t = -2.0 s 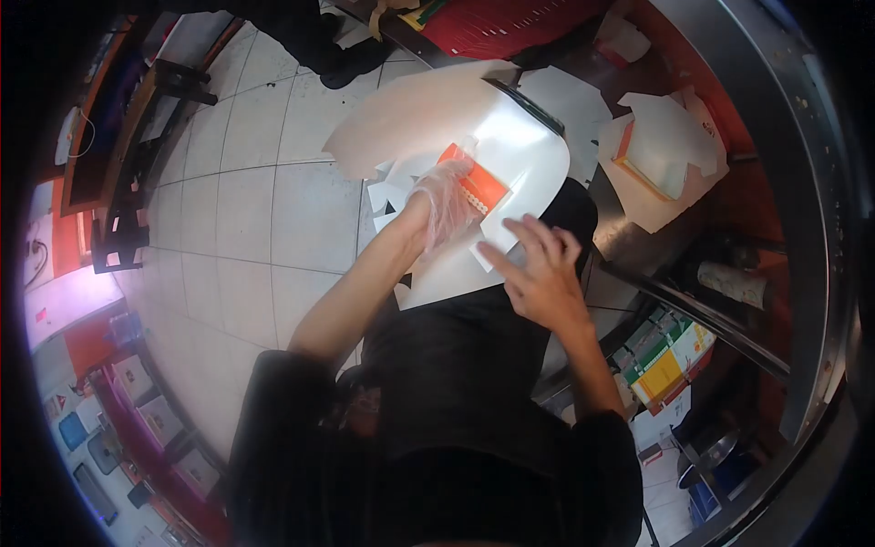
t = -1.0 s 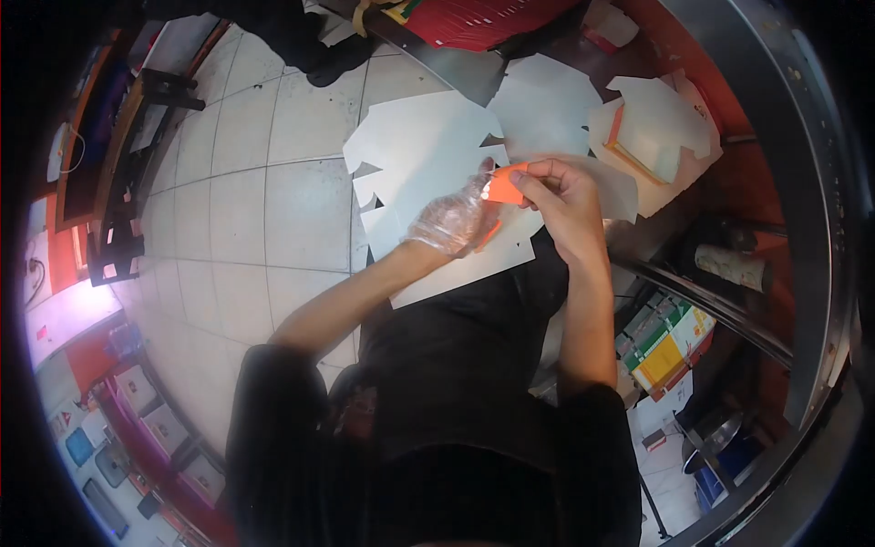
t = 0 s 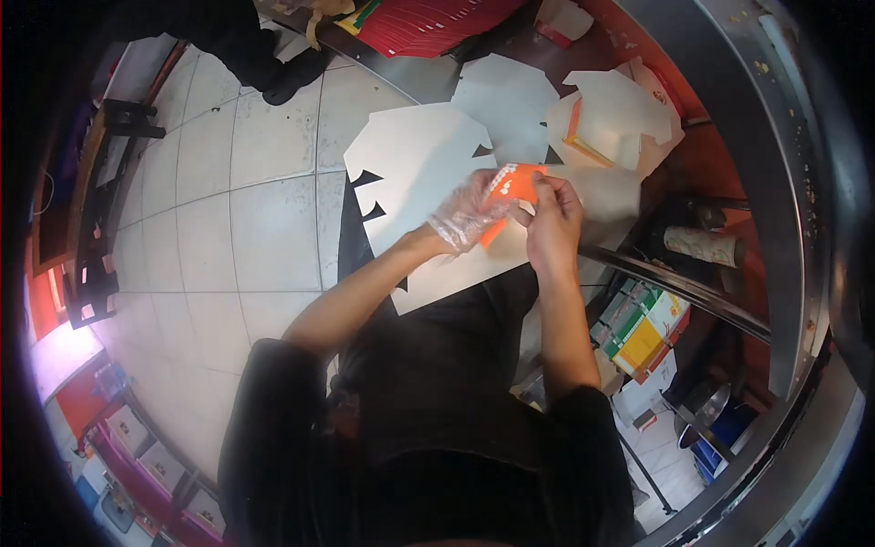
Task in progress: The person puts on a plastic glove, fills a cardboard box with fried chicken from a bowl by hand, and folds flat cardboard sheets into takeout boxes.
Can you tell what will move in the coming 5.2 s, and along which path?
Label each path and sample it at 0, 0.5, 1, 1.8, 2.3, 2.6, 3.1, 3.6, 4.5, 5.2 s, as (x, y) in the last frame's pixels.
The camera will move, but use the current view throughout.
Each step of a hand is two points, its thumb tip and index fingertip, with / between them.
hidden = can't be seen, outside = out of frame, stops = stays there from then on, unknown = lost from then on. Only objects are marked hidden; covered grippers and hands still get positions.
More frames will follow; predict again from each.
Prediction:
printed cardboard takeout box: (550, 202) (569, 239) (556, 242) (558, 281) (562, 305) (565, 306) (563, 305) (584, 280) (597, 182) (617, 122)
left hand: (514, 210)/(499, 187) (518, 235)/(506, 217) (524, 258)/(533, 195) (522, 263)/(532, 234) (531, 276)/(534, 260) (534, 283)/(543, 263) (531, 329)/(552, 284) (545, 263)/(544, 231) (582, 196)/(578, 141) (508, 216)/(484, 174)
right hand: (539, 174)/(532, 179) (544, 204)/(548, 210) (556, 218)/(549, 213) (564, 284)/(558, 276) (561, 313)/(543, 317) (558, 307)/(549, 318) (556, 289)/(551, 290) (552, 293)/(568, 288) (581, 238)/(586, 227) (472, 224)/(505, 215)

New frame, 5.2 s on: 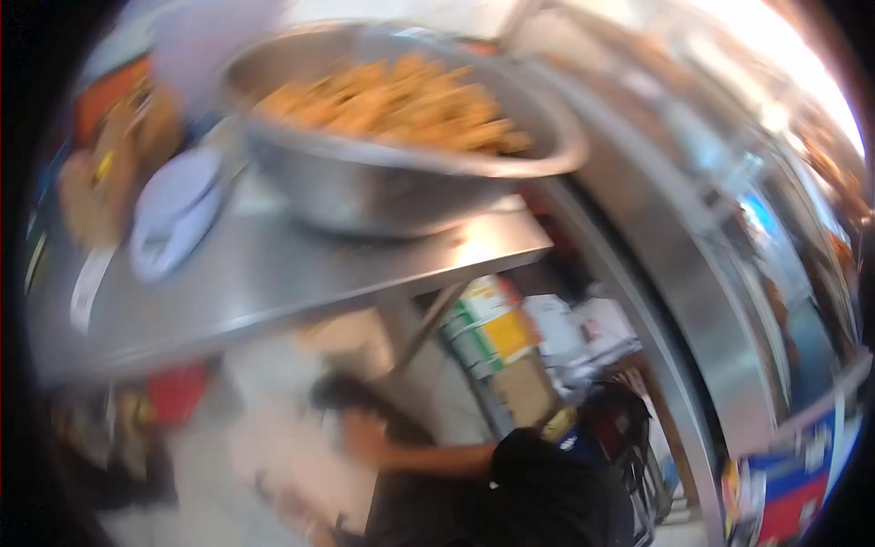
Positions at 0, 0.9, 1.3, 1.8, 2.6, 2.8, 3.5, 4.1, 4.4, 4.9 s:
printed cardboard takeout box: (301, 458) hidden hidden outside (231, 455) (220, 448) (270, 494) (277, 482) (281, 478) (293, 483)
left hand: (331, 426)/(298, 421) (532, 375)/(430, 363) (499, 500)/(428, 461) outside (288, 429)/(273, 418) (303, 442)/(289, 425) (299, 453)/(297, 455) (307, 456)/(308, 453) (319, 454)/(315, 445) (316, 461)/(315, 455)
right hand: (336, 446)/(342, 417) (416, 530)/(408, 499) (453, 538)/(463, 525) outside (324, 439)/(298, 440) (319, 446)/(300, 434) (315, 495)/(308, 469) (306, 455)/(304, 443) (289, 438)/(285, 428) (328, 451)/(332, 449)

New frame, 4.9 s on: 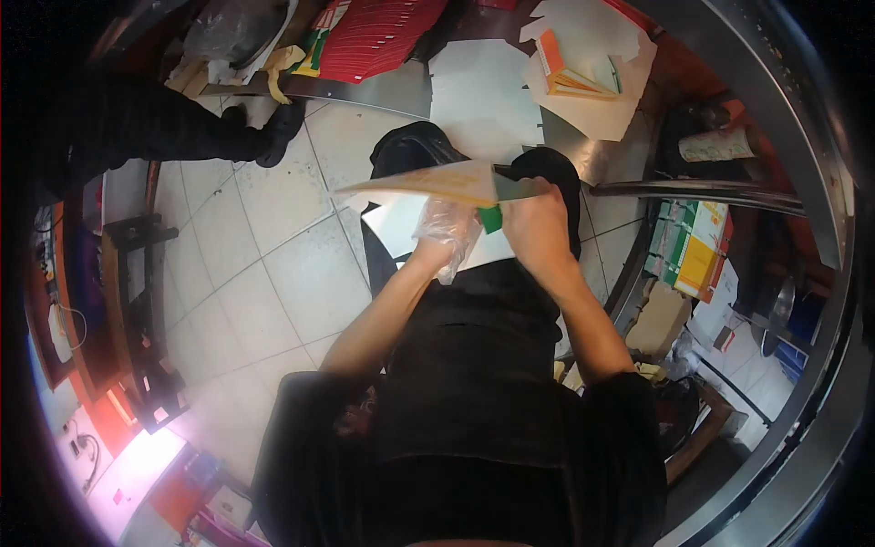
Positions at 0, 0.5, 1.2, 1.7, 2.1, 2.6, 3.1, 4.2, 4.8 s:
printed cardboard takeout box: (440, 205) (443, 184) (455, 212) (451, 213) (467, 216) (470, 220) (457, 227) (480, 229) (456, 232)
left hand: (475, 202)/(479, 196) (481, 200)/(484, 197) (487, 192)/(490, 191) (490, 185)/(503, 192) (503, 215)/(509, 233) (514, 235)/(510, 240) (493, 202)/(494, 210) (518, 230)/(519, 217) (512, 249)/(512, 248)
right hand: (500, 203)/(505, 204) (496, 181)/(506, 179) (501, 192)/(501, 190) (504, 210)/(508, 205) (515, 209)/(521, 222) (522, 238)/(527, 242) (548, 258)/(569, 237) (530, 256)/(535, 258) (497, 298)/(518, 221)

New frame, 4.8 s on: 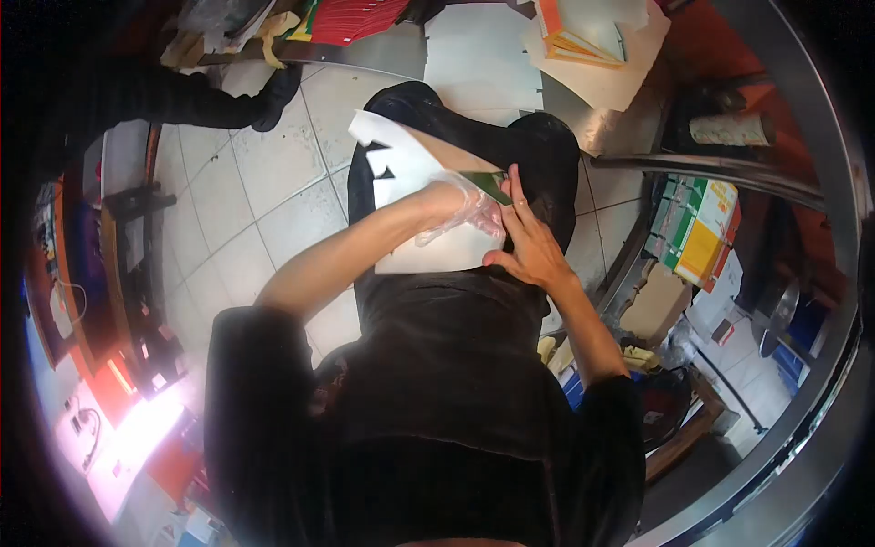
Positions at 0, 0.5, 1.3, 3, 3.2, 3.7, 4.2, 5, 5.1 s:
printed cardboard takeout box: (437, 194) (407, 195) (409, 192) (390, 173) (402, 164) (392, 185) (396, 168) (375, 124) (381, 115)
left hand: (497, 214)/(497, 214) (472, 195)/(475, 208) (477, 207)/(470, 207) (349, 165)/(373, 160) (353, 169)/(374, 165) (362, 157)/(387, 155) (379, 197)/(382, 193) (385, 181)/(382, 184) (415, 188)/(407, 193)
right hand: (478, 266)/(504, 185) (466, 277)/(479, 203) (487, 221)/(489, 213) (439, 223)/(447, 183) (444, 218)/(457, 175) (426, 225)/(432, 184) (438, 211)/(449, 169) (437, 171)/(445, 170) (431, 175)/(437, 174)

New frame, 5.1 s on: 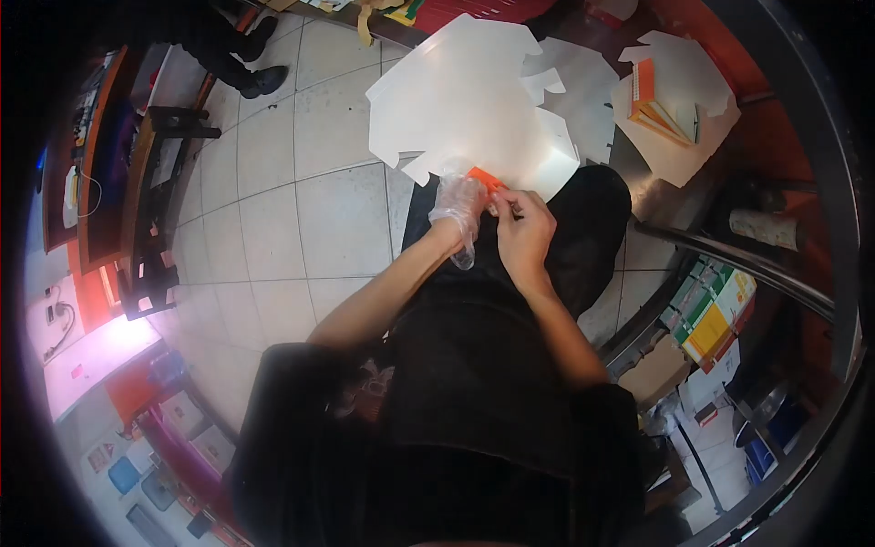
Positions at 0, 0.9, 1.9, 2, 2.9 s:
printed cardboard takeout box: (476, 123) (563, 181) (594, 140) (594, 140) (568, 139)
left hand: (473, 201)/(465, 203) (518, 191)/(517, 166) (507, 121)/(518, 115) (513, 125)/(526, 113) unknown
right hand: (504, 195)/(509, 195) (559, 169)/(562, 163) (481, 175)/(500, 161) (499, 161)/(511, 159) (598, 153)/(611, 165)

